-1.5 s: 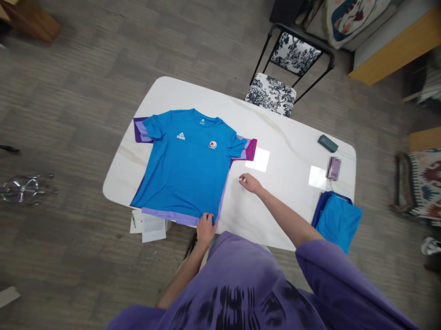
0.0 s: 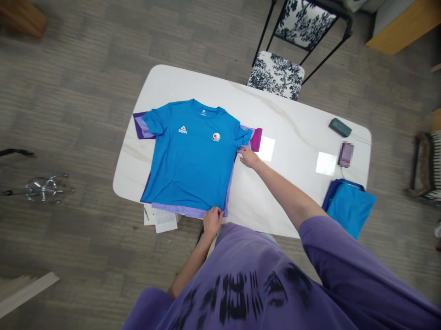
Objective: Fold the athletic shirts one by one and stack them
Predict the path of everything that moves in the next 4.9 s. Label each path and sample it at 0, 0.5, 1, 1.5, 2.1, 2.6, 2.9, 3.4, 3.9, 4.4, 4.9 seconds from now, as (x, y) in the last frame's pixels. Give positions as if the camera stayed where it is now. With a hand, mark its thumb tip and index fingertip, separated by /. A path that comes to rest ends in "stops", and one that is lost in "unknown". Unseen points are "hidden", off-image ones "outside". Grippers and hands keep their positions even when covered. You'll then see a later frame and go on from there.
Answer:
bright blue athletic shirt with chest logos: (193, 157) (203, 163) (248, 180) (277, 184) (283, 176) stops
left hand: (222, 212)/(222, 214) (237, 224)/(236, 226) (290, 236)/(289, 235) (284, 187)/(278, 177) (271, 166)/(264, 155) (275, 159)/(267, 144) (270, 213)/(267, 198) (290, 145)/(286, 133) (292, 144)/(287, 130) (276, 180)/(274, 167) (272, 158)/(270, 146)
right hand: (242, 158)/(237, 152) (250, 159)/(246, 151) (293, 174)/(290, 165) (317, 170)/(315, 163) (312, 157)/(322, 151) (310, 178)/(319, 167) (300, 222)/(310, 208) (306, 150)/(310, 141) (321, 147)/(327, 140) (321, 153)/(328, 145) (278, 208)/(286, 197)

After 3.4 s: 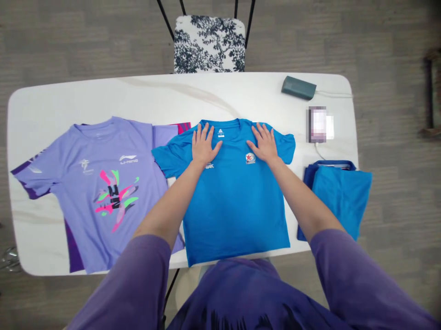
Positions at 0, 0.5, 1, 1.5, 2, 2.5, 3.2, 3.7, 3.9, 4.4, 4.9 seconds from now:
bright blue athletic shirt with chest logos: (232, 188) (232, 188) (232, 188) (232, 188) (232, 188) (232, 185) (238, 186) (254, 187) (252, 187) (251, 184) (246, 185)
left hand: (221, 143)/(213, 127) (221, 142)/(209, 123) (219, 197)/(211, 180) (189, 176)/(184, 159) (174, 162)/(174, 139) (160, 169)/(150, 160) (179, 148)/(179, 150) (244, 149)/(238, 143) (230, 184)/(226, 166) (220, 188)/(220, 170) (217, 185)/(218, 168)
right hand: (248, 143)/(252, 126) (268, 130)/(277, 116) (274, 139)/(283, 123) (226, 239)/(234, 221) (203, 261)/(217, 246) (183, 269)/(184, 269) (203, 280)/(199, 275) (248, 265)/(247, 259) (242, 260)/(241, 255) (212, 132)/(217, 130) (198, 117)/(201, 114)

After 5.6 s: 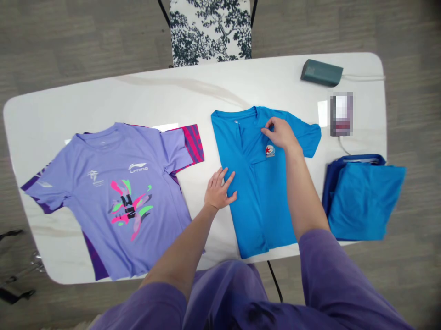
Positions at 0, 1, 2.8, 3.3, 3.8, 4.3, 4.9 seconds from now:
bright blue athletic shirt with chest logos: (267, 183) (264, 188) (258, 191) (256, 189) (257, 190) (250, 183) (253, 191)
left hand: (235, 191)/(234, 173) (245, 203)/(239, 177) (233, 140)/(228, 137) (237, 139)/(233, 139) (279, 121)/(271, 116) unknown
right hand: (260, 130)/(264, 129) (283, 271)/(280, 260) (275, 261)/(274, 257) (272, 252)/(273, 248) (272, 247)/(274, 246) (273, 246)/(274, 245) (285, 257)/(285, 247)

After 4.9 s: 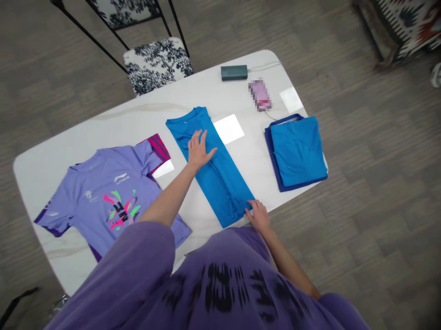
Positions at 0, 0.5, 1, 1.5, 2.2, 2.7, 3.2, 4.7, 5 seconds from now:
bright blue athletic shirt with chest logos: (214, 169) (216, 173) (220, 191) (213, 198) (211, 168) (210, 170) (233, 196) (300, 145) (300, 145)
left hand: (217, 151)/(206, 134) (229, 233)/(221, 238) (235, 269)/(221, 262) (196, 265)/(188, 251) (184, 155)/(176, 156) (187, 154)/(184, 156) (217, 259)/(206, 240) unknown
right hand: (247, 208)/(247, 202) (256, 211)/(256, 210) (264, 243)/(263, 236) unknown

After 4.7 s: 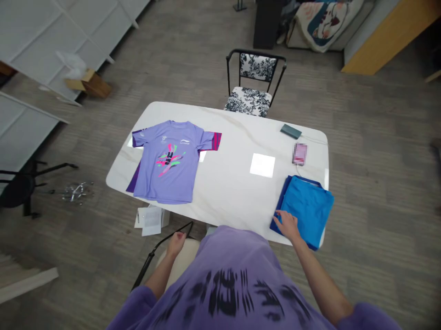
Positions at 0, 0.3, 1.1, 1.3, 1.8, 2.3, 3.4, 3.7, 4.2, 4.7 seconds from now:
lavender athletic shirt with colorful print: (170, 160) (170, 160) (168, 159) (167, 158) (165, 157) (170, 158) (231, 175) stops
right hand: (274, 217)/(272, 211) (223, 204)/(224, 205) (194, 145)/(196, 148) (199, 143)/(202, 144) (202, 142)/(204, 141) (212, 136)/(218, 138) (265, 153)/(271, 148) (260, 166)/(268, 158) (241, 206)/(247, 192) (265, 161)/(271, 156)

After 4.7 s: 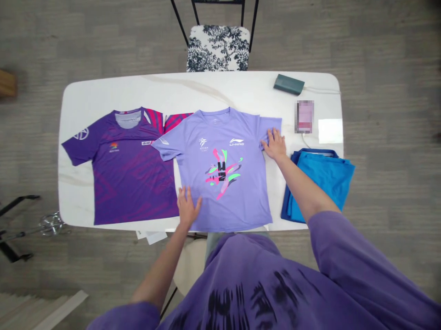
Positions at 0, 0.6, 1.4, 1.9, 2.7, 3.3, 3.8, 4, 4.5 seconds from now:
lavender athletic shirt with colorful print: (221, 171) (221, 171) (220, 168) (219, 168) (230, 170) (236, 166) stops
left hand: (200, 199)/(188, 188) (190, 145)/(176, 133) (160, 145)/(152, 145) (155, 148)/(153, 147) (208, 115)/(205, 116) (209, 177)/(207, 160) (206, 175)/(205, 158) stops
right hand: (262, 142)/(269, 131) (260, 132)/(271, 119) (175, 232)/(178, 232) (178, 230)/(178, 231) (218, 233)/(218, 229) (218, 199)/(219, 195) (199, 120)/(201, 117) (204, 118)/(207, 118) (195, 110)/(199, 110)

